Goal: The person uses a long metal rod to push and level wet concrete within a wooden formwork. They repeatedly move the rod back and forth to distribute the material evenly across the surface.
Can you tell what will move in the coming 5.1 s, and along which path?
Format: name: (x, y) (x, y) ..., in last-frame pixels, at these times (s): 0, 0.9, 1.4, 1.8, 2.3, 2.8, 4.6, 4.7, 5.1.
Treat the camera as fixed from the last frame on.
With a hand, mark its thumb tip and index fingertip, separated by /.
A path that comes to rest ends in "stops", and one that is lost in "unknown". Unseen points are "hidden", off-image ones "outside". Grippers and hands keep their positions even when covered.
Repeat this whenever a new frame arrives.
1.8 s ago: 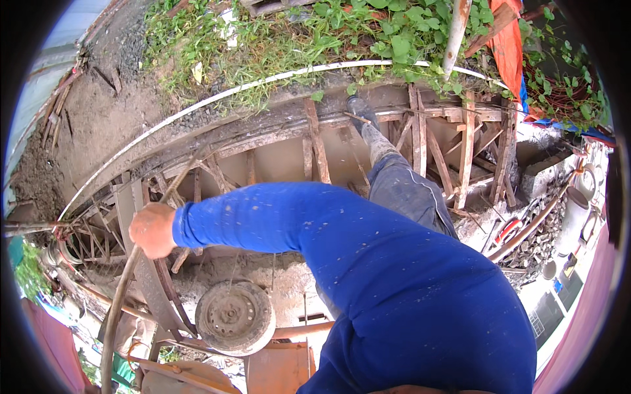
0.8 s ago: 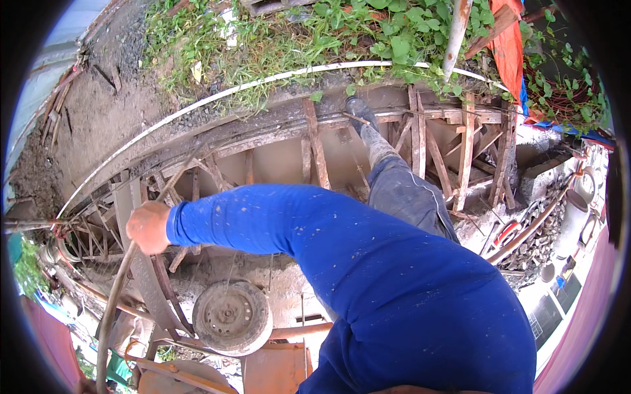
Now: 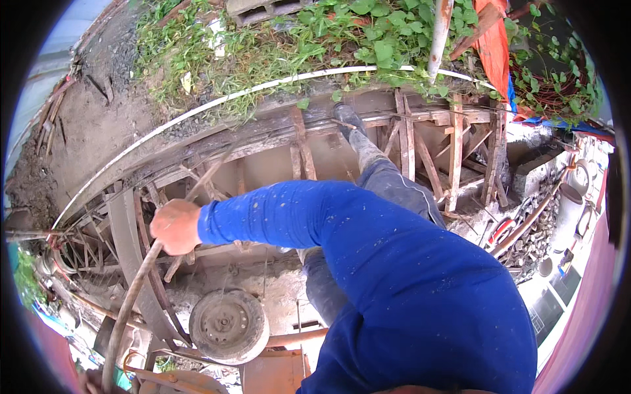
long ribbed metal rod: (156, 249) (190, 219) (159, 219) (139, 230) (148, 200) (205, 190) (146, 284) (158, 269) (265, 145)
left hand: (88, 376)/(87, 370) (108, 337)/(112, 328) (90, 355)/(90, 338) unknown
right hand: (173, 243)/(173, 239) (205, 212)/(204, 210) (169, 215)/(170, 213) (138, 226)/(147, 221) (159, 195)/(162, 192) (221, 186)/(221, 185) (159, 290)/(166, 265) (170, 271)/(174, 251) (267, 151)/(265, 144)

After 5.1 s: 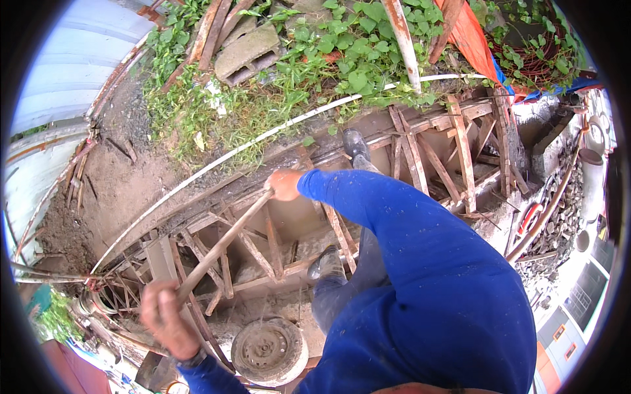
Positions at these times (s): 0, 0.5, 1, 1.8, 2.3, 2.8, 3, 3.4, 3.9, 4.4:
long ribbed metal rod: (262, 200) (276, 169) (272, 192) (260, 198) (304, 150) (288, 165) (249, 173) (267, 162) (307, 150) (253, 166)
left hand: (155, 292)/(169, 289) (166, 228)/(178, 229) (199, 245)/(212, 248) (188, 249)/(203, 253) (225, 175)/(239, 187) (145, 224)/(169, 229) (89, 262)/(117, 263) (163, 196)/(179, 213) (211, 185)/(226, 191) (81, 239)/(103, 244)
right hand: (272, 199)/(270, 193) (289, 168)/(288, 166) (295, 179)/(298, 170) (276, 190)/(273, 181) (318, 152)/(316, 149) (300, 167)/(300, 166) (264, 178)/(263, 176) (265, 175)/(263, 170) (316, 154)/(316, 153) (270, 171)/(267, 170)

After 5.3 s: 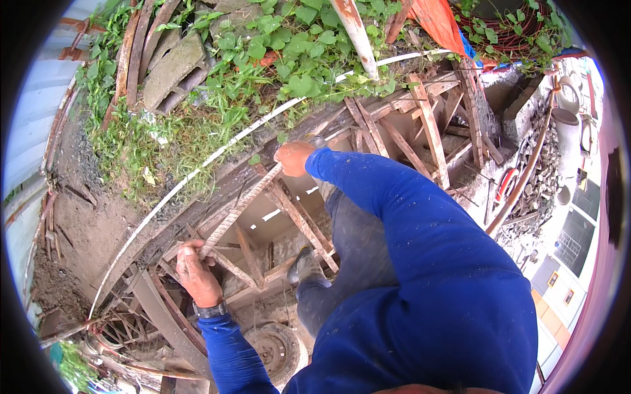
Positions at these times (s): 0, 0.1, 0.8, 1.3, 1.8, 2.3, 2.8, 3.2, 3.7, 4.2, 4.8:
long ribbed metal rod: (272, 173) (265, 179) (269, 180) (265, 198) (291, 191) (193, 250) (263, 195) (237, 220) (273, 205) (218, 380) hidden
left hand: (179, 249)/(196, 247) (168, 261)/(184, 258) (191, 266)/(203, 260) (167, 303)/(177, 296) (230, 283)/(239, 279) unknown
right hand: (286, 167)/(280, 163) (280, 172)/(275, 169) (284, 172)/(283, 170) (280, 191)/(275, 187) (299, 181)/(296, 177) (210, 238)/(204, 232) (270, 186)/(262, 182) (249, 212)/(248, 208) (277, 196)/(272, 192) (225, 357)/(217, 331) unknown

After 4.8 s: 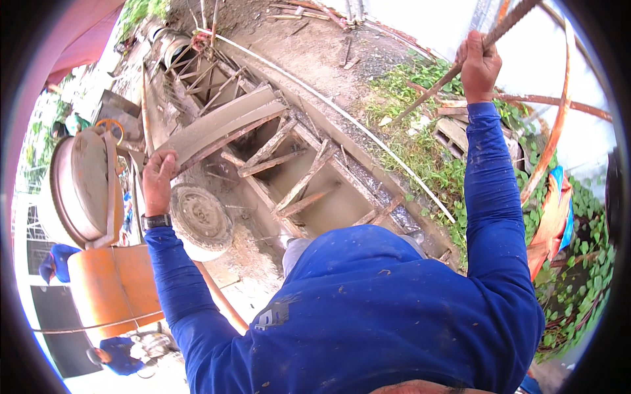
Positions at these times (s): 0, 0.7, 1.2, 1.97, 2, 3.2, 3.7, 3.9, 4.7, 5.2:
long ribbed metal rod: (459, 66) (437, 99) (443, 149) (395, 31) (399, 31) (382, 0) outside outside (272, 19) (278, 35)
left hand: (171, 156)/(176, 155) (185, 215)/(189, 215) (172, 198)/(175, 195) (227, 112)/(229, 114) (233, 105)/(234, 106) (308, 49)/(308, 53) (288, 51)/(290, 55) (291, 47)/(293, 51) outside (278, 11)/(272, 10)
right hand: (470, 33)/(465, 43) (408, 90)/(410, 98) (430, 128)/(424, 132) (394, 2)/(392, 12) (399, 2)/(397, 12) outside outside outside (276, 37)/(278, 38) (286, 53)/(287, 54)

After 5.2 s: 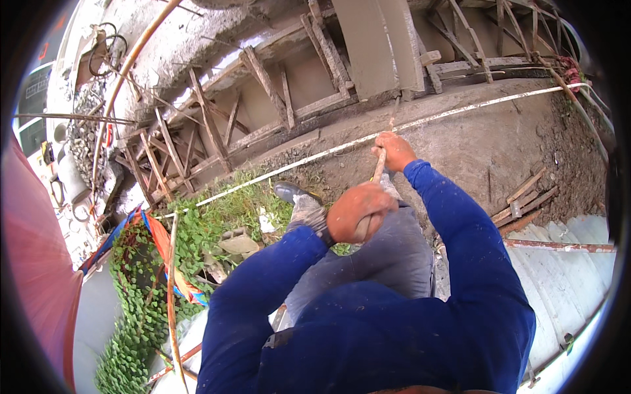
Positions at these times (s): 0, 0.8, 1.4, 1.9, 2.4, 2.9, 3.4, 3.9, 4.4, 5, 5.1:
long ribbed metal rod: (381, 164) (262, 188) (270, 195) (347, 146) (284, 167) (302, 170) (379, 147) (398, 134) (397, 117) (401, 113) (389, 122)
left hand: (379, 217)/(391, 211) (244, 229)/(246, 223) (235, 261)/(236, 260) (326, 178)/(333, 174) (253, 216)/(258, 208) (288, 234)/(301, 226) (371, 224)/(386, 223) (420, 171)/(433, 174) (425, 147)/(437, 148) (444, 168)/(452, 180) (415, 179)/(417, 187)
right hand: (373, 149)/(377, 148) (273, 180)/(279, 178) (278, 188)/(289, 187) (353, 141)/(358, 139) (300, 162)/(304, 161) (299, 169)/(304, 168) (364, 131)/(367, 136) (375, 121)/(376, 123) (373, 110)/(374, 114) (362, 112)/(370, 118) (359, 121)/(368, 126)

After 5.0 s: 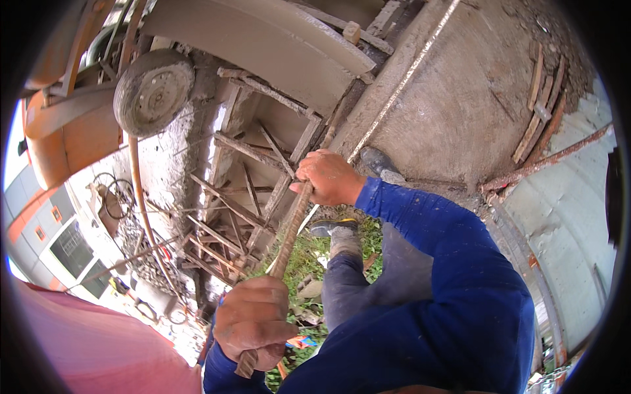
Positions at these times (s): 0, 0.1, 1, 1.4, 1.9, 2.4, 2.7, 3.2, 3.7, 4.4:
long ribbed metal rod: (303, 200) (304, 208) (282, 255) (274, 276) (317, 228) (344, 195) (321, 212) (276, 276) (278, 293) (332, 208)
left hand: (289, 319)/(297, 328) (291, 315)/(294, 321) (277, 309)/(275, 307) (279, 328)/(280, 327) (283, 327)/(278, 307) (341, 250)/(349, 237) (311, 258)/(316, 250) (267, 316)/(271, 309) (273, 340)/(278, 333) (319, 258)/(322, 251)
right hand: (296, 188)/(311, 182) (304, 191)/(317, 185) (295, 235)/(298, 230) (287, 264)/(287, 256) (308, 229)/(315, 221) (346, 181)/(352, 176) (330, 195)/(334, 191) (283, 262)/(286, 259) (286, 285)/(288, 280) (340, 193)/(343, 189)

